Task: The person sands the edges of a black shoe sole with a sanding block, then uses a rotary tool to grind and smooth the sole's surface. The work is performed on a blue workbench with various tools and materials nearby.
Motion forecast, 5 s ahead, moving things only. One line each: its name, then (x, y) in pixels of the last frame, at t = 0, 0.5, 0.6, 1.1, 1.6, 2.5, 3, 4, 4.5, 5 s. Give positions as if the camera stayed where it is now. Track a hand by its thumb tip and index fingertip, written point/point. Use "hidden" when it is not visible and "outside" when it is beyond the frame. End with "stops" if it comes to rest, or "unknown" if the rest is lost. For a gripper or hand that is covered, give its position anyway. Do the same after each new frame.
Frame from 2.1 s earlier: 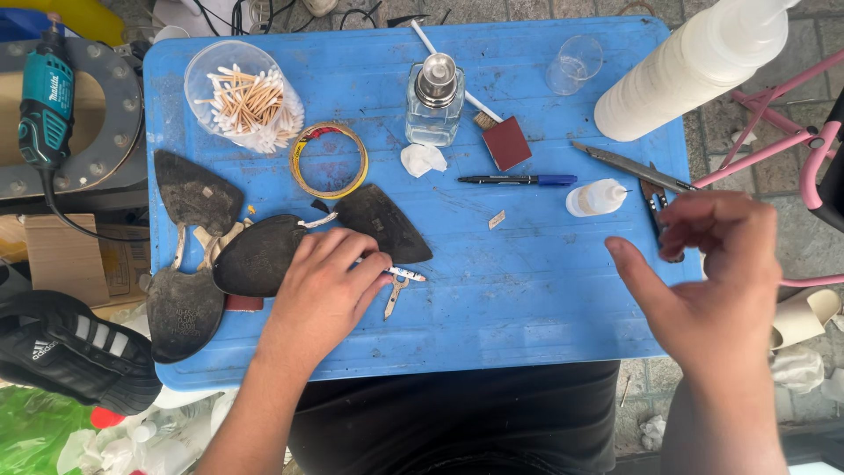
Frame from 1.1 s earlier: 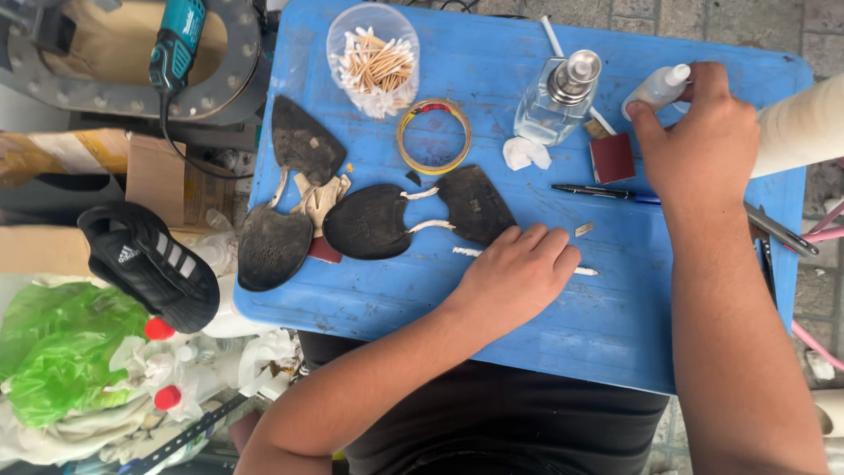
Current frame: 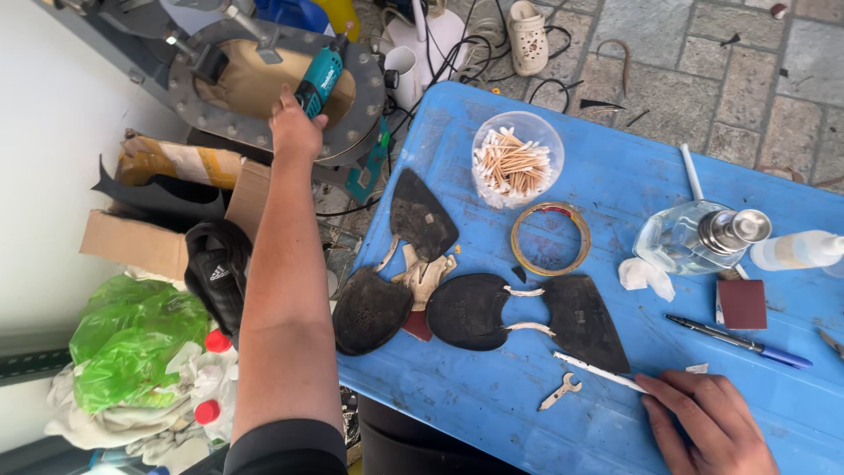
teal rotary tool: (319, 79) (317, 128) (312, 156) (273, 336) outside outside outside outside outside outside
black two-part shoe sole: (525, 317) (525, 317) (525, 317) (525, 317) (525, 317) (525, 317) (525, 317) (525, 317) (547, 321) (532, 309)
thin white pen: (617, 379) (714, 386) (728, 388) (716, 429) (716, 429) (795, 323) (841, 358) (812, 343) stops
left hand: (339, 104)/(271, 51) (312, 144)/(286, 110) (303, 179)/(281, 143) (258, 412)/(226, 364) outside (725, 297)/(737, 292) (766, 354)/(780, 346) (558, 310)/(551, 299) (549, 346)/(537, 291) (546, 273)/(542, 249)
right hand: (646, 398)/(643, 373) (729, 401)/(731, 392) (744, 405)/(746, 398) (517, 453)/(518, 423) outside/(653, 432) outside outside outside/(794, 439) outside/(719, 452) outside/(716, 441)

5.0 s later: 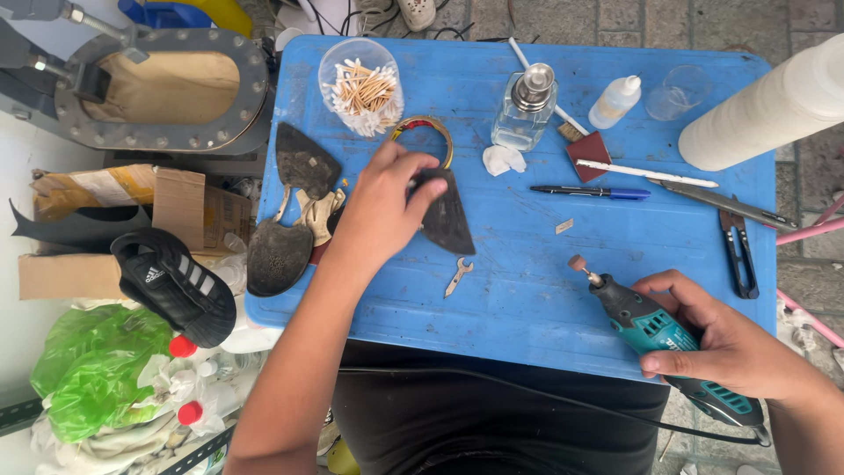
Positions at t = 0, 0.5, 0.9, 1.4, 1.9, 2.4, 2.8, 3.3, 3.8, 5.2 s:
teal rotary tool: (663, 340) (672, 340) (673, 341) (672, 339) (678, 331) (683, 329) (655, 311) (646, 304) (650, 301) (646, 276)
black two-part shoe sole: (425, 215) (445, 194) (444, 218) (445, 230) (507, 240) (484, 229) (467, 217) (467, 217) (467, 217) (486, 227)
yellow tape roll: (422, 142) (433, 197) (442, 240) (442, 241) (500, 242) (530, 229) (540, 223) stops
left hand: (441, 187)/(432, 166) (445, 165)/(439, 160) (464, 182)/(463, 175) (438, 288)/(450, 219) (490, 276)/(510, 229) (467, 230)/(492, 214) (533, 296)/(533, 272) (637, 377)/(624, 352) (611, 368)/(611, 349) (516, 245)/(510, 193)
right hand: (641, 359)/(631, 298) (656, 354)/(638, 299) (658, 356)/(637, 301) (664, 353)/(641, 301) (683, 344)/(656, 289) (682, 337)/(638, 286) (672, 301)/(620, 257) (669, 293)/(618, 247) (668, 298)/(626, 247) (620, 312)/(614, 235)

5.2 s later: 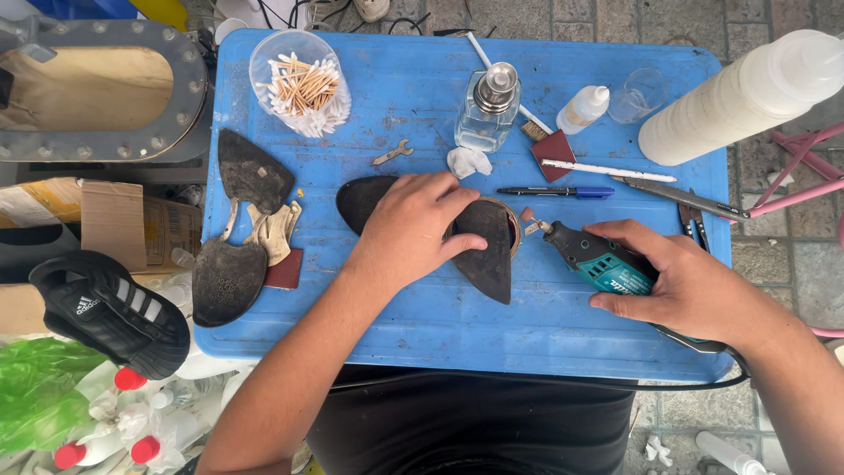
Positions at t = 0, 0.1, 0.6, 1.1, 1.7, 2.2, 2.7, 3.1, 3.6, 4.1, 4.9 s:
teal rotary tool: (613, 270) (616, 273) (611, 300) (609, 298) (607, 300) (605, 298) (600, 302) (604, 297) (598, 306) (603, 299) (605, 293)
left hand: (486, 247)/(477, 194) (482, 246)/(483, 198) (498, 232)/(506, 228) (502, 235)/(504, 231) (501, 234)/(501, 230) stops
right hand: (591, 308)/(581, 231) (597, 312)/(589, 234) (594, 343)/(577, 268) (587, 339)/(563, 256) (586, 343)/(559, 259) (586, 340)/(554, 256) (591, 342)/(564, 263) (590, 341)/(564, 261) (588, 345)/(553, 264) (585, 342)/(555, 258) (578, 338)/(548, 253)

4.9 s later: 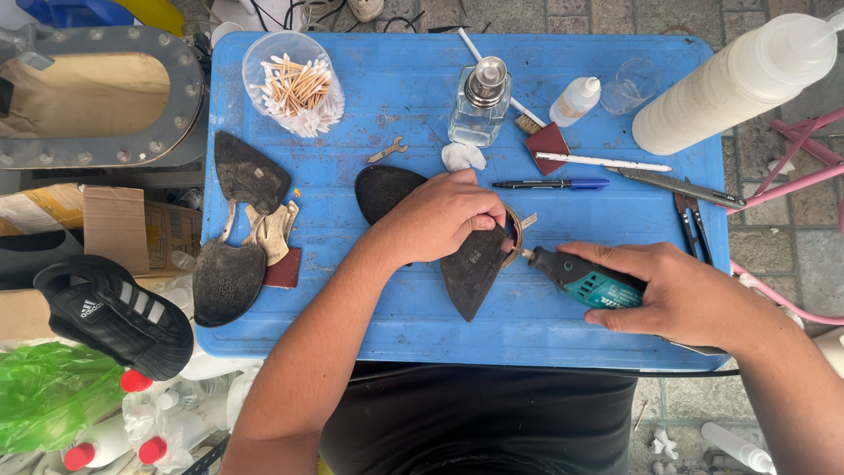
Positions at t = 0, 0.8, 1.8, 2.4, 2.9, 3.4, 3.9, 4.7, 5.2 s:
teal rotary tool: (603, 285) (599, 298) (596, 251) (647, 274) (629, 279) (620, 288) (603, 294) (599, 290) (599, 283)
black two-part shoe sole: (448, 243) (451, 244) (434, 216) (459, 239) (454, 229) (450, 245) stops
yellow tape roll: (509, 234) (509, 234) (509, 234) (509, 234) (509, 234) (445, 275) stops
left hand: (496, 224)/(496, 223) (497, 226)/(501, 222) (560, 326)/(542, 278) (482, 283)/(494, 213) (501, 222)/(510, 202) (504, 236)/(501, 229) (469, 285)/(499, 220) (475, 272)/(507, 234) (479, 262)/(509, 229)
right hand: (576, 330)/(546, 246) (590, 334)/(556, 254) (611, 232)/(599, 182) (621, 298)/(617, 231) (593, 312)/(596, 249) (592, 322)/(584, 260) (572, 325)/(566, 260) (564, 322)/(563, 261) (566, 317)/(563, 257)

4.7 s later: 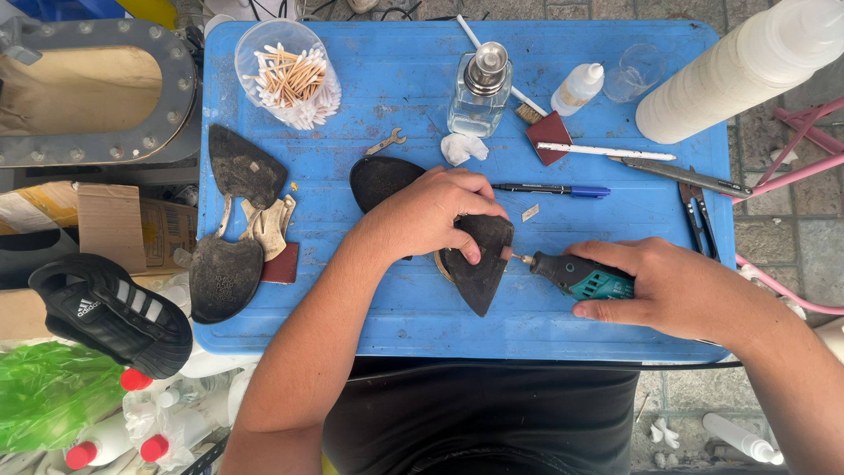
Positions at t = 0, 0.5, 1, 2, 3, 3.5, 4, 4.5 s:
left hand: (476, 266)/(508, 226) (480, 255)/(510, 221) (482, 253)/(510, 222) (490, 247)/(513, 227) (494, 239)/(509, 222) stops

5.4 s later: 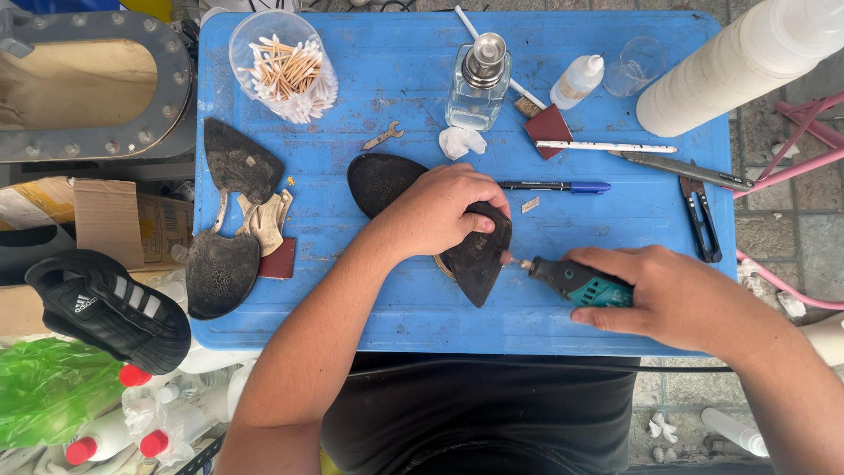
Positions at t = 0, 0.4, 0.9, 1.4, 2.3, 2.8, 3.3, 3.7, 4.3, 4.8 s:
teal rotary tool: (600, 289) (614, 286) (609, 278) (603, 277) (595, 273) (591, 272) (588, 280) (585, 289) stops
left hand: (497, 232)/(506, 218) (499, 209)/(509, 207) (492, 201)/(508, 200) (465, 251)/(479, 214) (487, 200)/(502, 191) (496, 213)/(499, 198) (495, 211)/(497, 200) stops
right hand: (569, 325)/(563, 258) (582, 323)/(576, 257) (580, 316)/(576, 252) (573, 312)/(567, 246) (564, 310)/(558, 244) (560, 306)/(558, 239) (557, 313)/(553, 246) (557, 322)/(551, 256) stops

